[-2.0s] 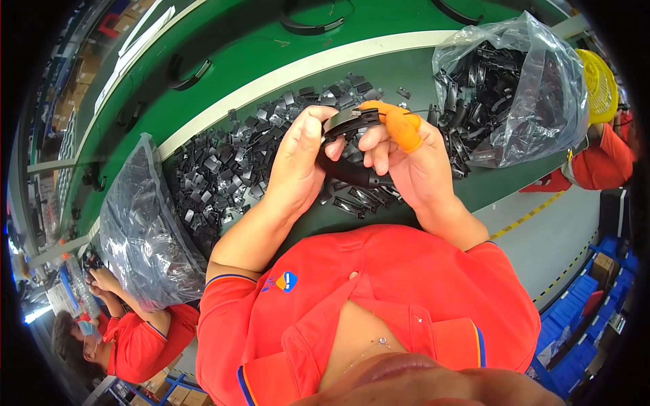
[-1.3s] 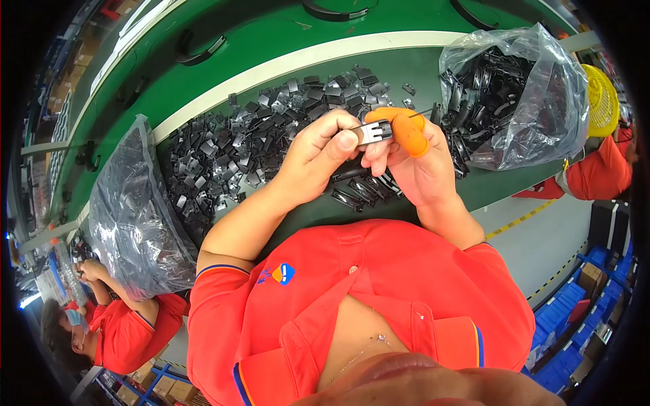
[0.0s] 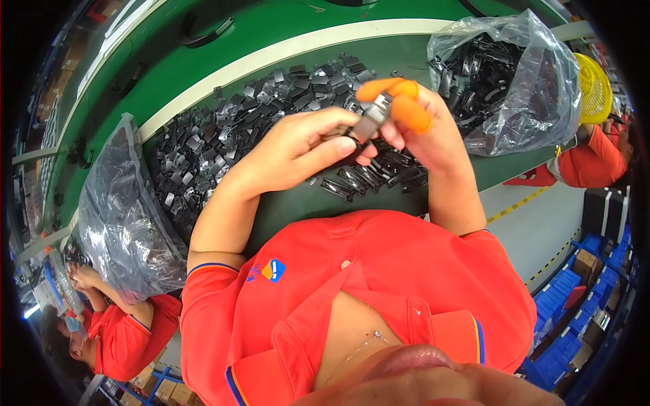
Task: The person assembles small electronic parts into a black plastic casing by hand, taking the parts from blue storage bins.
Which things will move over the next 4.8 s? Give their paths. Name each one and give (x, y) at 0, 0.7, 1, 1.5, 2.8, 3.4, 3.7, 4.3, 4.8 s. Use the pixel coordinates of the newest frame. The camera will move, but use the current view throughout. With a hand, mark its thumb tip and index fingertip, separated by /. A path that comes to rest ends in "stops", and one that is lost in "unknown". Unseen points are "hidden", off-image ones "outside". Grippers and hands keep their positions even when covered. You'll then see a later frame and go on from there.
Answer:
black headphone headband: (355, 144) (275, 105) (320, 98) (339, 107) (353, 119) (354, 137) (350, 114) (269, 44) (263, 27)
black headphone headband: (130, 82) (130, 82) (130, 82) (130, 82) (130, 82) (130, 82) (130, 82) (130, 82) (181, 24)
small black plastic cover: hidden (400, 76) (408, 69) (355, 108) hidden hidden hidden hidden hidden
left hand: (348, 139)/(366, 130) (211, 71)/(250, 40) (308, 94)/(316, 64) (347, 121)/(336, 82) (352, 121)/(362, 108) (388, 181)/(378, 150) (390, 173)/(388, 135) (280, 63)/(290, 54) (196, 20)/(178, 15)
right hand: (400, 91)/(373, 91) (407, 82)/(402, 70) (412, 73)/(402, 53) (370, 109)/(371, 89) (348, 119)/(340, 93) (353, 161)/(347, 131) (352, 159)/(343, 132) (370, 96)/(384, 54) (393, 114)/(398, 85)

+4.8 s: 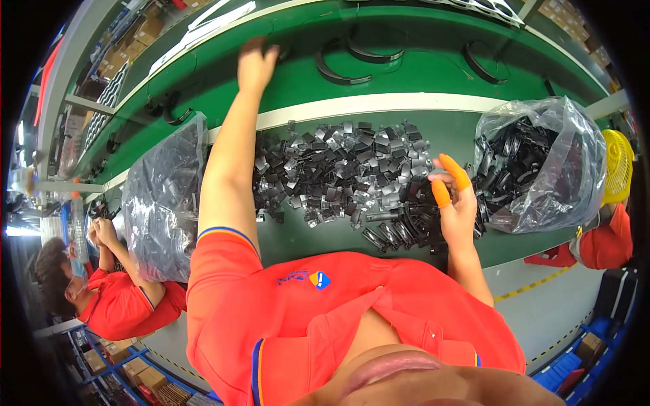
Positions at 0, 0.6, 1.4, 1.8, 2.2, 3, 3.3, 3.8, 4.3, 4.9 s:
black headphone headband: (270, 51) (211, 34) (406, 199) (409, 192) (407, 200) (405, 207) (421, 196) (420, 184) (405, 199) (394, 207)
curved black plastic slider piece: hidden hidden (535, 165) (441, 171) (417, 172) (418, 174) (417, 178) (414, 176) (411, 187) (409, 200)
left hand: (281, 50)/(265, 39) (211, 28)/(214, 26) (378, 152)/(403, 150) (379, 154)/(398, 157) (386, 159)/(405, 160) (387, 161)/(402, 168) (389, 166)/(401, 170) (390, 165)/(399, 174) (405, 206)/(403, 190) (394, 215)/(403, 196)
right hand: (436, 183)/(445, 158) (461, 186)/(461, 170) (555, 184)/(548, 163) (479, 172)/(461, 154) (445, 170)/(433, 151) (452, 173)/(441, 155) (449, 167)/(438, 156) (453, 176)/(420, 160) (419, 185)/(413, 178) (430, 182)/(417, 178)

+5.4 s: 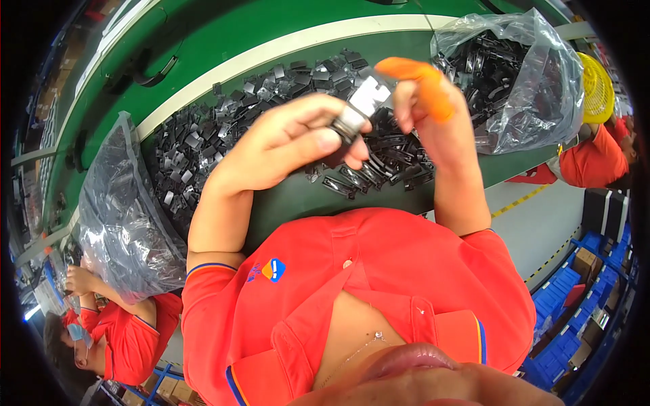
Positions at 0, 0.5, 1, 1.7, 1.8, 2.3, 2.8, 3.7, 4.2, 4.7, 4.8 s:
black headphone headband: (340, 144) (289, 95) (343, 105) (344, 108) (352, 111) (361, 113) (353, 119) (371, 144) (387, 120) (261, 12) outside
small black plastic cover: hidden (401, 81) (369, 102) (349, 105) (357, 110) hidden hidden hidden hidden hidden hidden
curved black plastic slider piece: (364, 104) (254, 35) (337, 63) (350, 67) (363, 74) (368, 90) (369, 94) (382, 133) (393, 109) hidden hidden
left hand: (330, 132)/(356, 121) (237, 74)/(273, 39) (347, 112)/(343, 75) (354, 126)/(349, 83) (357, 129)/(357, 89) (359, 136)/(365, 108) (355, 130)/(361, 114) (396, 192)/(395, 140) (394, 167)/(395, 113) (297, 5)/outside outside
right hand: (417, 79)/(392, 75) (407, 88)/(405, 77) (388, 101)/(390, 82) (359, 117)/(367, 93) (367, 105)/(367, 74) (358, 114)/(346, 88) (358, 119)/(346, 98) (362, 164)/(364, 135) (364, 135)/(369, 102) (431, 87)/(440, 69) (428, 89)/(438, 75)

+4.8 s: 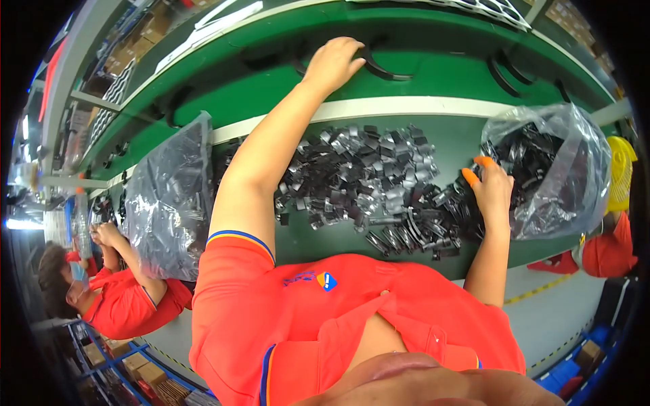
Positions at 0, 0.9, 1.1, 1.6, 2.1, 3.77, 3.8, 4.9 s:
black headphone headband: (374, 67) (401, 69) stops
black headphone headband: (263, 62) (284, 63) (329, 143) (384, 202) (383, 210) (382, 211) (382, 211) (398, 197)
curved black plastic slider piece: hidden (488, 154) (480, 158) (435, 178) (423, 178) (420, 181) (420, 180) hidden
left hand: (358, 60)/(357, 43) (271, 29)/(275, 21) (311, 78)/(355, 74) (383, 157)/(405, 157) (392, 164)/(414, 160) (398, 165)/(405, 171) (397, 165)/(405, 171) (412, 201)/(404, 193)
right hand: (471, 170)/(482, 158) (498, 160)/(501, 145) (501, 168)/(499, 152) (458, 180)/(444, 161) (441, 182)/(436, 161) (456, 169)/(445, 158) (455, 169)/(444, 157) (423, 187)/(418, 178)

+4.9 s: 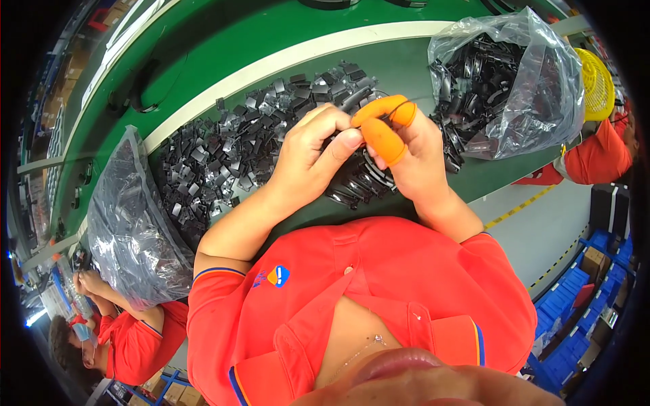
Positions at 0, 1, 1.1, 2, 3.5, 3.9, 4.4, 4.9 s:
black headphone headband: (347, 142) (357, 164) (352, 161) (184, 145) (306, 111) (334, 116) (341, 118) (367, 117)
small black plastic cover: hidden hidden hidden (393, 93) (394, 80) (373, 97) (349, 114) hidden
curved black plastic slider piece: hidden (377, 143) (371, 137) hidden (309, 61) (333, 69) (351, 77) (367, 95)
left hand: (361, 143)/(350, 135) (358, 159)/(379, 148) (350, 156)/(372, 145) (94, 148)/(91, 106) (317, 106)/(324, 74) (343, 122)/(343, 83) (353, 130)/(352, 94) (365, 142)/(371, 116)
right hand: (369, 123)/(361, 114) (390, 108)/(376, 112) (394, 106)/(371, 104) (393, 98)/(394, 86) (392, 87)/(380, 66) (387, 106)/(384, 73) (366, 120)/(370, 86) (367, 119)/(351, 97)

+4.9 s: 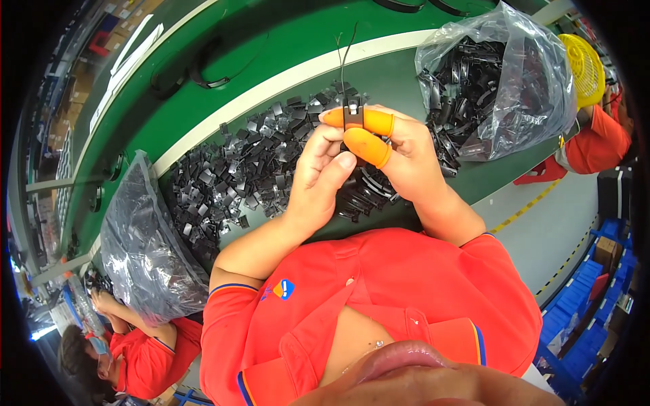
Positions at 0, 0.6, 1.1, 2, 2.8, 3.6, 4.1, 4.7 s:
black headphone headband: (350, 134) (372, 148) (358, 153) (371, 175) (372, 67) (352, 28) stops
black headphone headband: (166, 89) (166, 89) (166, 89) (166, 89) (166, 89) (199, 60) (155, 121) (322, 172)
curved black plastic slider piece: (353, 113) (373, 117) (373, 124) (379, 165) hidden hidden hidden hidden
left hand: (355, 157)/(359, 133) (365, 156)/(368, 136) (363, 152)/(364, 139) (397, 209)/(386, 171) (362, 77)/(374, 59) (201, 53)/(184, 57) (133, 86)/(161, 57) (314, 128)/(345, 122)
right hand: (354, 136)/(339, 116) (368, 141)/(353, 123) (367, 141)/(349, 122) (366, 184)/(353, 159) (398, 81)/(407, 52) (396, 87)/(392, 68) (398, 140)/(386, 124) (418, 95)/(420, 81)

